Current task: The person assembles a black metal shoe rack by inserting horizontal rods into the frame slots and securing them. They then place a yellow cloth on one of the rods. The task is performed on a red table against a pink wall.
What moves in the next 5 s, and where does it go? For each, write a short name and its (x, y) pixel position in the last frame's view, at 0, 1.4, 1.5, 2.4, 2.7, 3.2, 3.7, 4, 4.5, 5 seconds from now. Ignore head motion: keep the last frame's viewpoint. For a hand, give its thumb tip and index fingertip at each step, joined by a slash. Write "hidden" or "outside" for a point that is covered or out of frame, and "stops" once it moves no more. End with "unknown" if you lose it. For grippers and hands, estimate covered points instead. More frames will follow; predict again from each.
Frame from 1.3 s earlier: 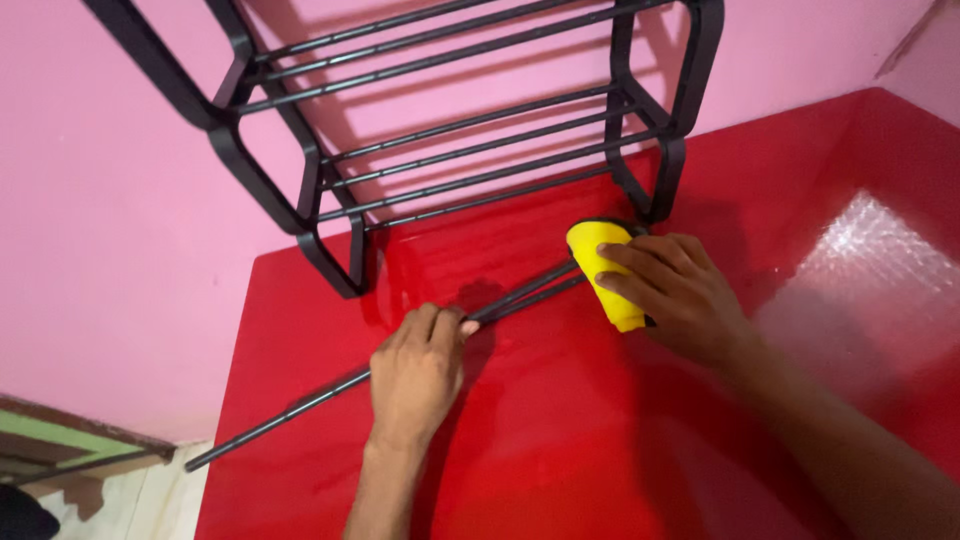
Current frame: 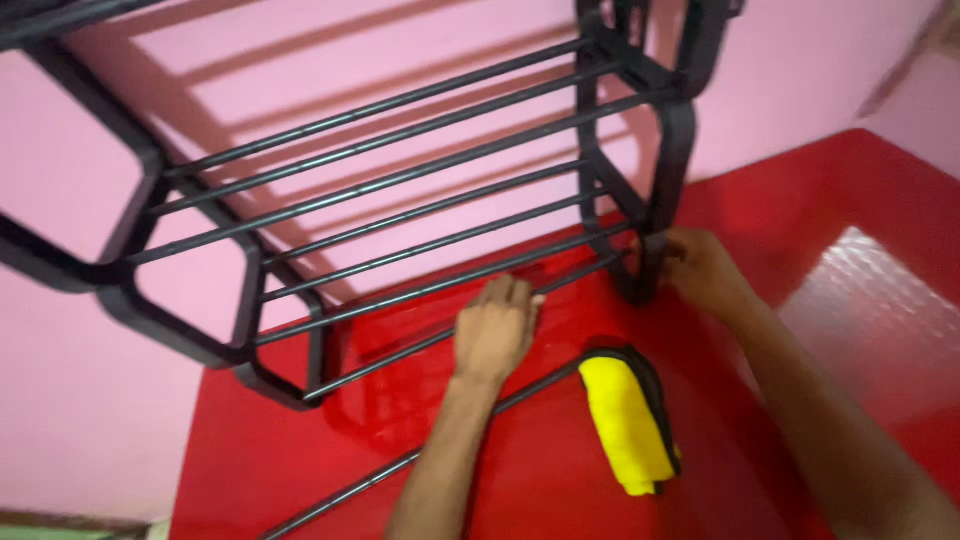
black metal rod: (473, 326) (465, 296) (465, 297) (462, 296) (443, 301) (417, 327) (446, 319) (449, 320) (455, 320) (464, 318)
left hand: (540, 298)/(522, 299) (511, 287)/(497, 287) (513, 288)/(498, 289) (510, 288)/(499, 280) (468, 313)/(454, 289) (312, 423)/(291, 456) (311, 401)/(284, 405) (309, 407)/(287, 403) (307, 407)/(290, 407) (310, 406)/(294, 411)
right hand: (652, 265)/(636, 251) (622, 258)/(618, 245) (621, 255)/(616, 244) (639, 254)/(630, 246) (700, 237)/(688, 237) (530, 361)/(516, 357) (338, 369)/(308, 347) (325, 360)/(290, 352) (325, 358)/(306, 347) (324, 359)/(314, 349)

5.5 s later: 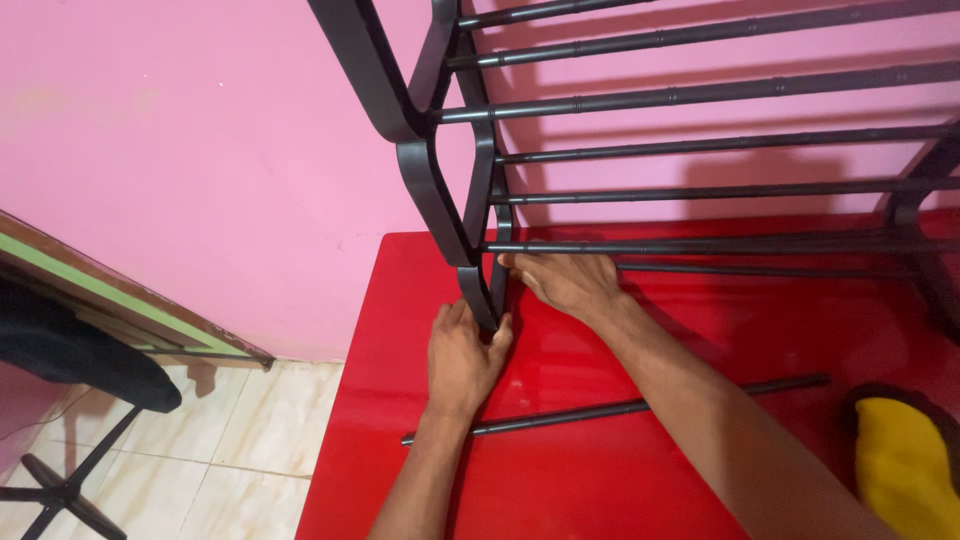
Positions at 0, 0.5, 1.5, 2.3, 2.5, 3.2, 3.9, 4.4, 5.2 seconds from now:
black metal rod: (699, 222) (699, 222) (699, 222) (684, 231) (682, 232) (697, 229) (697, 224) (693, 226) (689, 228)
left hand: (509, 319)/(492, 320) (509, 318)/(490, 315) (509, 313)/(493, 308) (502, 332)/(491, 287) (461, 334)/(486, 287) (509, 260)/(490, 230) (512, 261)/(490, 231) (515, 260)/(493, 232) (511, 257)/(504, 236)
right hand: (525, 276)/(506, 261) (516, 273)/(512, 254) (518, 277)/(519, 263) (555, 225)/(552, 223) (572, 226)/(566, 211) (567, 238)/(553, 233) (569, 236)/(550, 230) (568, 242)/(548, 232) (561, 239)/(548, 235)

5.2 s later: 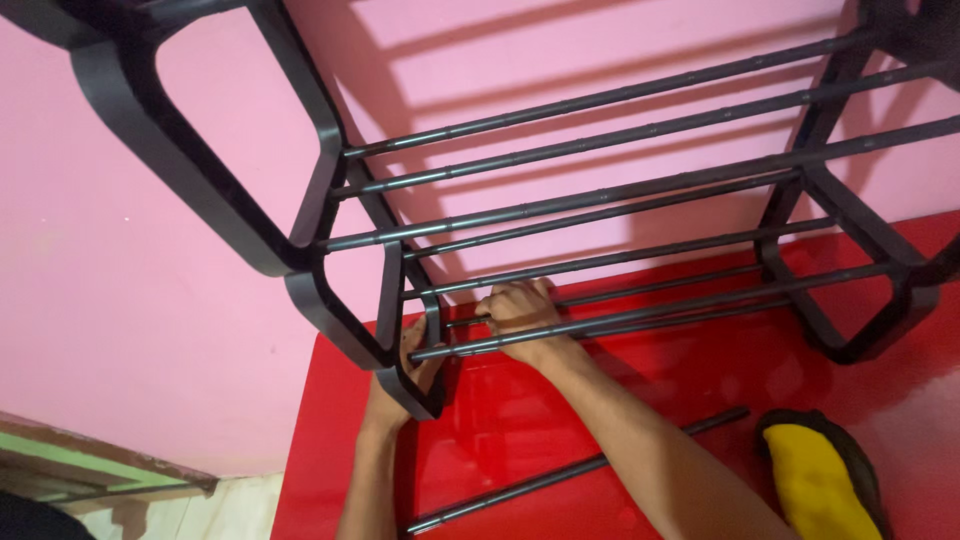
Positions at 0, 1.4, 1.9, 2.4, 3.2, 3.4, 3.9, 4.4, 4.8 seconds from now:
left hand: (443, 344)/(436, 321) (445, 344)/(427, 316) (427, 340)/(419, 318) (438, 343)/(430, 321) (443, 342)/(434, 316) (442, 344)/(434, 320) (391, 317)/(395, 302) (384, 314)/(388, 298) (361, 350)/(372, 317)
right hand: (491, 318)/(480, 314) (487, 320)/(482, 321) (490, 320)/(486, 310) (498, 315)/(483, 309) (507, 312)/(484, 303) (506, 311)/(486, 303) (506, 312)/(486, 305) (497, 314)/(484, 301) (504, 336)/(484, 314)

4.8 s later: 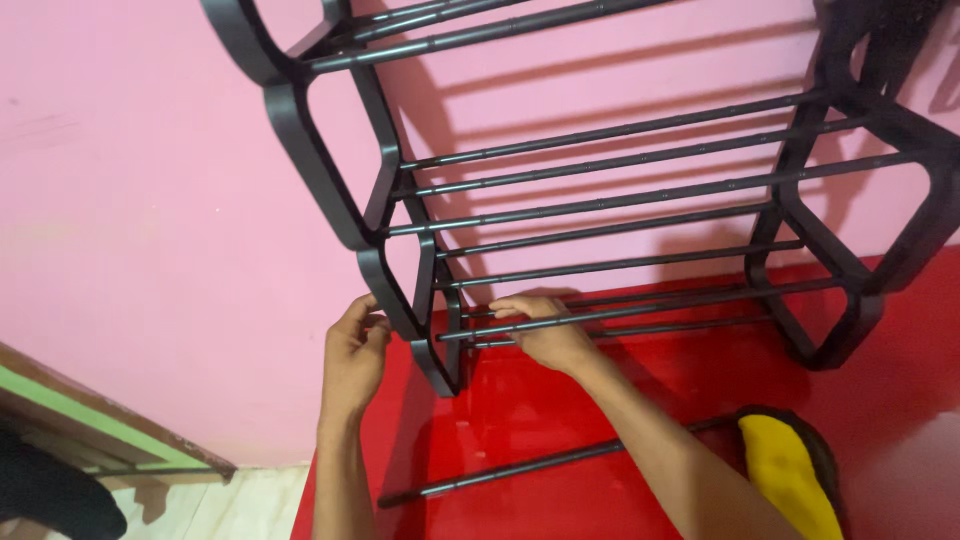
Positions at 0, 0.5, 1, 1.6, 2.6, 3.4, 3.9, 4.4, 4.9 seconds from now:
black metal rod: (638, 310) (640, 311) (642, 312) (644, 306) (637, 303) (620, 301) stops
left hand: (383, 325)/(395, 296) (429, 341)/(416, 316) (426, 348)/(422, 331) (427, 349)/(422, 327) (430, 348)/(424, 332) (380, 327)/(343, 301) (570, 407)/(574, 397) (613, 433)/(614, 417) (649, 374)/(653, 358)
right hand: (511, 327)/(495, 305) (483, 341)/(477, 315) (483, 335)/(475, 320) (482, 331)/(474, 316) (480, 333)/(470, 315) (632, 382)/(607, 347) (792, 343)/(758, 325) outside/(934, 280) (806, 284)/(794, 280)

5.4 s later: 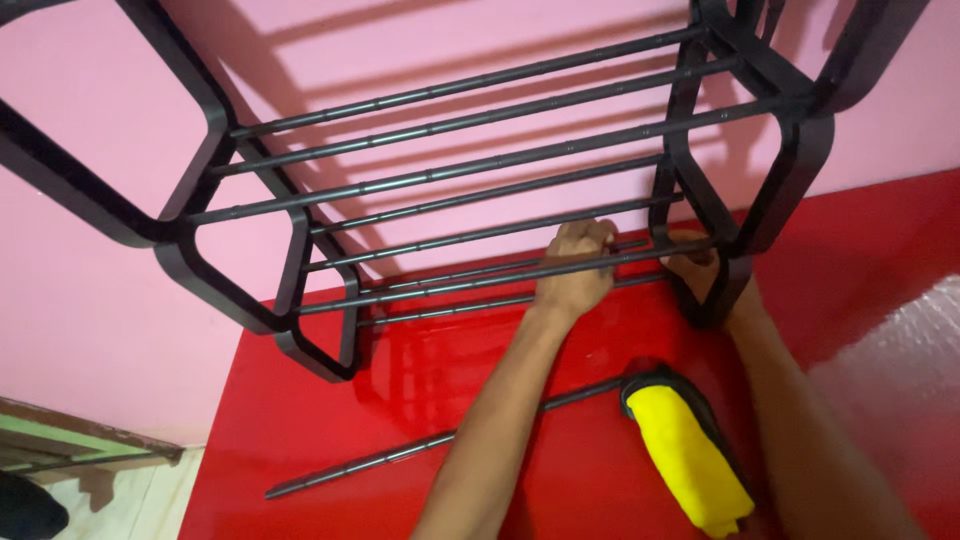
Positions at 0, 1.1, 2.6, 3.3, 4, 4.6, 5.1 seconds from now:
left hand: (606, 254)/(612, 238) (624, 242)/(630, 234) (629, 245)/(641, 238) (622, 246)/(641, 237) stops

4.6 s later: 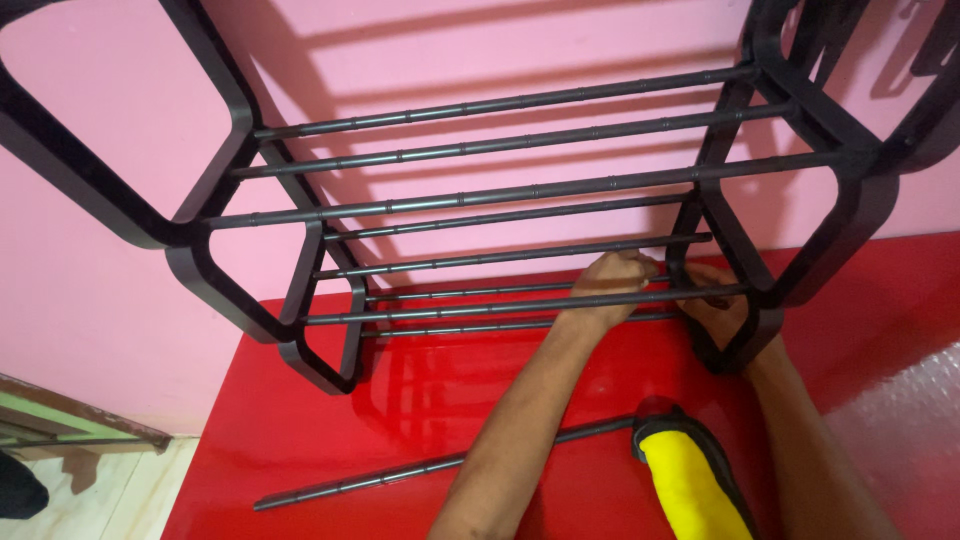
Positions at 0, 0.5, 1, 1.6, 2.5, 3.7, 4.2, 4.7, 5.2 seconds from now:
left hand: (633, 278)/(655, 271) (630, 280)/(652, 272) (633, 278)/(649, 272) (639, 277)/(653, 270) (433, 282)/(426, 275) (395, 317)/(355, 297) (382, 333)/(339, 290) (373, 330)/(335, 293) (374, 330)/(343, 291)
right hand: (680, 297)/(684, 269) (681, 299)/(685, 268) (679, 297)/(681, 267) (675, 296)/(681, 267) (695, 299)/(695, 283) (461, 308)/(455, 302) (452, 305)/(447, 303) (449, 295)/(439, 295) (450, 293)/(443, 294)

